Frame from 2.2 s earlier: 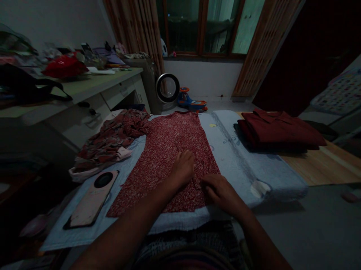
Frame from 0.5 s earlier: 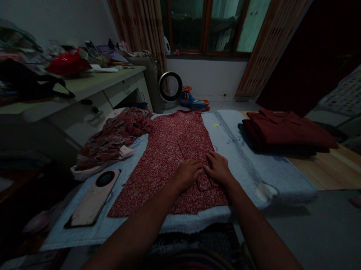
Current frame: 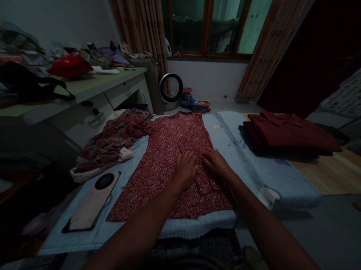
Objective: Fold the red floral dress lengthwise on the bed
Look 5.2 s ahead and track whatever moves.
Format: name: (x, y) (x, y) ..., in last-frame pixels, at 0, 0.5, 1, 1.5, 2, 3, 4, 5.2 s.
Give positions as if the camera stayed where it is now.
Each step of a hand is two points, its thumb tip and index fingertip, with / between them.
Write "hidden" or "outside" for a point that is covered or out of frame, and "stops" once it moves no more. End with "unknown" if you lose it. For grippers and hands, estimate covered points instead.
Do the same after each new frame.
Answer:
left hand: (196, 166)/(198, 158) (196, 169)/(198, 161) (193, 163)/(195, 159) (194, 166)/(195, 159) (193, 167)/(195, 159) (202, 155)/(199, 145) (207, 162)/(208, 156) (209, 161)/(214, 159)
right hand: (204, 159)/(201, 157) (199, 162)/(200, 151) (201, 159)/(199, 153) (202, 160)/(201, 151) (202, 150)/(195, 151) (202, 150)/(198, 143) (206, 148)/(203, 147) (214, 148)/(208, 146)

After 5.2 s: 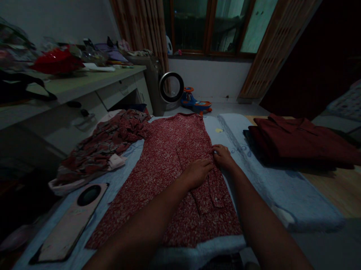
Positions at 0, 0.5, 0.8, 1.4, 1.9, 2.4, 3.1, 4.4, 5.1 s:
left hand: (210, 171)/(216, 169) (209, 172)/(215, 169) (209, 172)/(215, 169) (208, 173)/(215, 170) (209, 172)/(215, 170) (208, 172)/(215, 170) (207, 173)/(216, 169) (203, 165)/(205, 159) (191, 155)/(187, 146)
right hand: (215, 154)/(209, 153) (214, 153)/(206, 150) (209, 154)/(204, 152) (210, 154)/(210, 145) (210, 153)/(216, 146) (209, 156)/(215, 145) (211, 157)/(215, 146) (205, 155)/(205, 146) (194, 149)/(194, 141)

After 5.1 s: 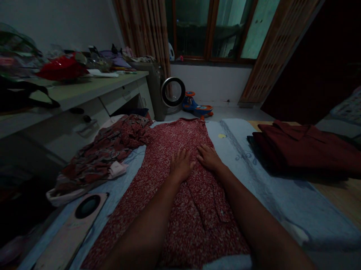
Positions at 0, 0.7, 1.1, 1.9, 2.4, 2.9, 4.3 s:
left hand: (194, 162)/(190, 153) (193, 159)/(188, 150) (190, 159)/(186, 151) (196, 189)/(195, 180) (202, 206)/(200, 187) (201, 208)/(201, 192) (142, 140)/(138, 135)
right hand: (197, 156)/(197, 147) (202, 154)/(203, 145) (201, 155)/(205, 146) (216, 181)/(212, 181) (216, 200)/(212, 189) (211, 216)/(211, 190) (190, 169)/(187, 165)

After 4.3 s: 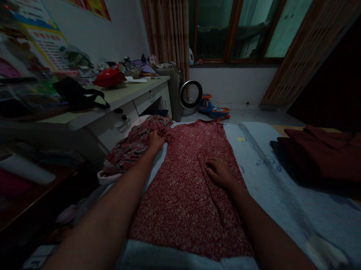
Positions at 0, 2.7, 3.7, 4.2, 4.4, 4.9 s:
red floral dress: (192, 173) (201, 173) stops
left hand: (165, 138)/(161, 133) (185, 191)/(188, 178) (183, 210)/(188, 197) (192, 222)/(201, 214) (197, 224)/(205, 213) (205, 243)/(215, 229)
right hand: (208, 168)/(205, 164) (203, 142)/(200, 135) (181, 149)/(181, 149) (199, 153)/(198, 153) (200, 149)/(200, 149) (203, 156)/(201, 153)

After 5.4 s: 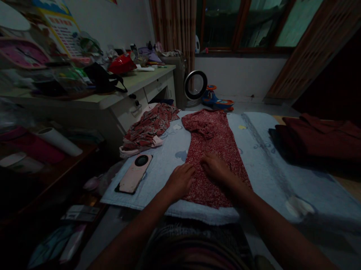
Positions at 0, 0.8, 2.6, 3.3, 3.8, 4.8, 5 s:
left hand: (193, 178)/(197, 170) (193, 174)/(197, 168) (195, 140)/(197, 134) (190, 118)/(193, 117) (193, 116)/(192, 116) (202, 126)/(203, 123) (204, 126)/(204, 123)
right hand: (203, 162)/(203, 164) (206, 185)/(201, 168) (231, 126)/(229, 124) (241, 127)/(241, 125) (242, 126)/(241, 126) (262, 126)/(262, 123) unknown

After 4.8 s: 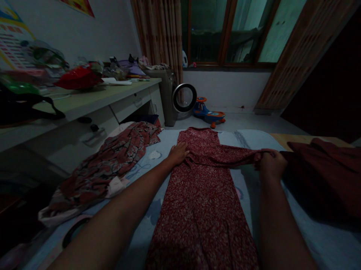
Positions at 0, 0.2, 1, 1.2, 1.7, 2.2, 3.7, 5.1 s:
red floral dress: (200, 186) (199, 187) (202, 189) (201, 188) (201, 189) (201, 190) (200, 186) (200, 207)
left hand: (188, 152)/(189, 147) (191, 151)/(191, 146) (193, 161)/(194, 158) (192, 162)/(194, 157) (189, 161)/(191, 160) (189, 160)/(192, 159) (189, 161)/(193, 160) (174, 195)/(181, 189)

